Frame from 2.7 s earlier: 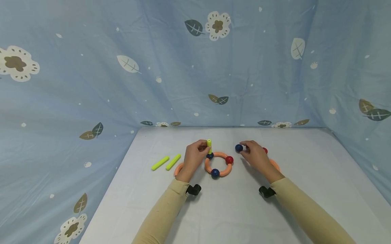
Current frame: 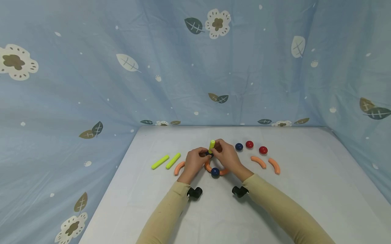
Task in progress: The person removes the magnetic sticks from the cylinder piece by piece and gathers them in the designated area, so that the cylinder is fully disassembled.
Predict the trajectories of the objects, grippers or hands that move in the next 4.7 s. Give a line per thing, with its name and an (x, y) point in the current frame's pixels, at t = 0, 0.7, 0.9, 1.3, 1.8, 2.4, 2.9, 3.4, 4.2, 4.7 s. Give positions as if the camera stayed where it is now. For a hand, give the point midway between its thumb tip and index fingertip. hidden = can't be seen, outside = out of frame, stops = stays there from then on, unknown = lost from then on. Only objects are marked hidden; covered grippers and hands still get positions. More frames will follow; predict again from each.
yellow-green straight magnetic stick: (211, 146) (215, 146) (217, 146) (227, 151) (245, 151) (271, 158) (286, 162) (292, 164) (293, 165) (295, 166)
right hand: (211, 148) (214, 148) (216, 148) (225, 152) (245, 154) (270, 159) (285, 163) (293, 166) (290, 165) (271, 166)

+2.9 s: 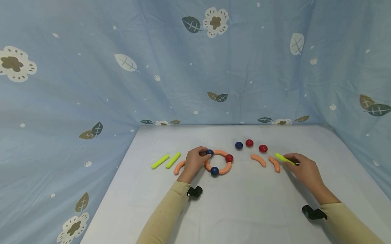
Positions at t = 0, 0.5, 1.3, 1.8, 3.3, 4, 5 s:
yellow-green straight magnetic stick: (285, 160) (292, 163) stops
blue magnetic ball: (210, 153) (210, 153) (210, 154) (208, 158) (209, 168) stops
blue magnetic ball: (215, 171) (215, 171) (216, 171) (220, 174) (230, 178) (236, 173) (236, 173)
orange curved magnetic stick: (208, 164) (208, 164) (208, 165) (209, 169) (218, 179) stops
orange curved magnetic stick: (220, 152) (220, 152) (219, 152) (218, 154) (216, 159) stops
orange curved magnetic stick: (227, 169) (227, 169) (227, 169) (229, 169) (232, 164) (233, 161) (232, 160)
left hand: (208, 153) (209, 153) (208, 154) (208, 157) (212, 170) (213, 170) (210, 168)
right hand: (285, 161) (293, 164) (290, 163) (271, 164) (228, 180) (235, 174) (225, 173)

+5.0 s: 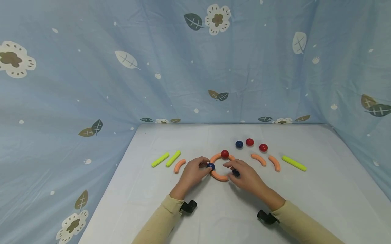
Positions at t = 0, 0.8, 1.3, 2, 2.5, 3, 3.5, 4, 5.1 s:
blue magnetic ball: (211, 167) (211, 167) (211, 168) (212, 168) (212, 167) (212, 167) (211, 167) (211, 167) (220, 177)
blue magnetic ball: (236, 172) (236, 172) (236, 172) (236, 172) (236, 172) (236, 172) (236, 172) (236, 172) (230, 159)
red magnetic ball: (225, 155) (225, 155) (225, 155) (225, 155) (225, 155) (225, 155) (225, 155) (225, 154) (210, 159)
orange curved magnetic stick: (219, 178) (217, 177) (218, 179) (244, 178) (261, 175) (264, 174) (265, 175) stops
orange curved magnetic stick: (215, 157) (215, 157) (215, 157) (215, 157) (215, 157) (215, 157) (215, 157) (215, 157) (209, 169)
orange curved magnetic stick: (233, 159) (234, 160) (234, 160) (234, 160) (234, 160) (234, 160) (234, 160) (234, 160) (220, 155)
left hand: (210, 167) (211, 168) (211, 168) (211, 168) (211, 168) (211, 168) (211, 168) (211, 168) (216, 179)
right hand: (225, 172) (216, 179) (217, 181) (241, 179) (260, 174) (263, 175) (254, 173) (237, 173) (230, 159)

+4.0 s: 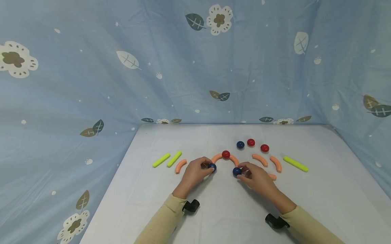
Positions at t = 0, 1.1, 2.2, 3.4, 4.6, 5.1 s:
blue magnetic ball: (212, 167) (221, 177) (224, 177) (236, 174) (242, 154) (241, 153)
blue magnetic ball: (237, 172) (232, 160) stops
red magnetic ball: (226, 155) (211, 159) stops
orange curved magnetic stick: (216, 157) (210, 169) (213, 173) stops
orange curved magnetic stick: (235, 161) (221, 156) stops
left hand: (212, 168) (218, 180) (211, 165) stops
right hand: (238, 173) (232, 160) (224, 177) (236, 176) (241, 154) (241, 154)

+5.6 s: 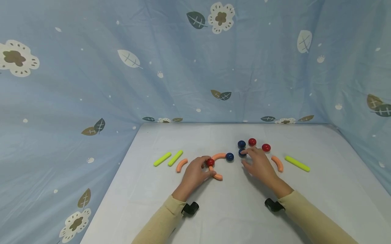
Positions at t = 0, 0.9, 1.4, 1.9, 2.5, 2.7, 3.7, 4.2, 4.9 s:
red magnetic ball: (210, 163) (213, 171) (213, 171) (214, 171) (214, 171) (214, 171) (213, 171) (209, 172) (209, 172)
orange curved magnetic stick: (214, 175) (221, 181) (221, 181) (239, 178) (278, 169) (289, 173) (290, 175) stops
right hand: (241, 159) (226, 179) (223, 184) (239, 180) (277, 170) (287, 171) (275, 175) (246, 176) (227, 163)

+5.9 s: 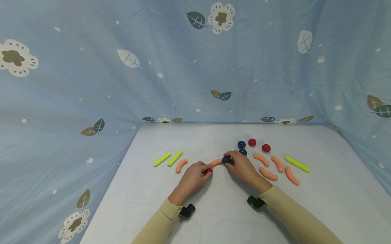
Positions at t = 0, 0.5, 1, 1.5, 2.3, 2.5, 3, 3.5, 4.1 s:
blue magnetic ball: (226, 161) (229, 152) stops
orange curved magnetic stick: (216, 163) (216, 163) (217, 163) (216, 163) (222, 168) (221, 168) (219, 170) (224, 170) (242, 169)
right hand: (225, 162) (228, 152) (229, 151) (230, 151) (227, 165) (223, 168) (220, 173) (225, 173) (243, 171)

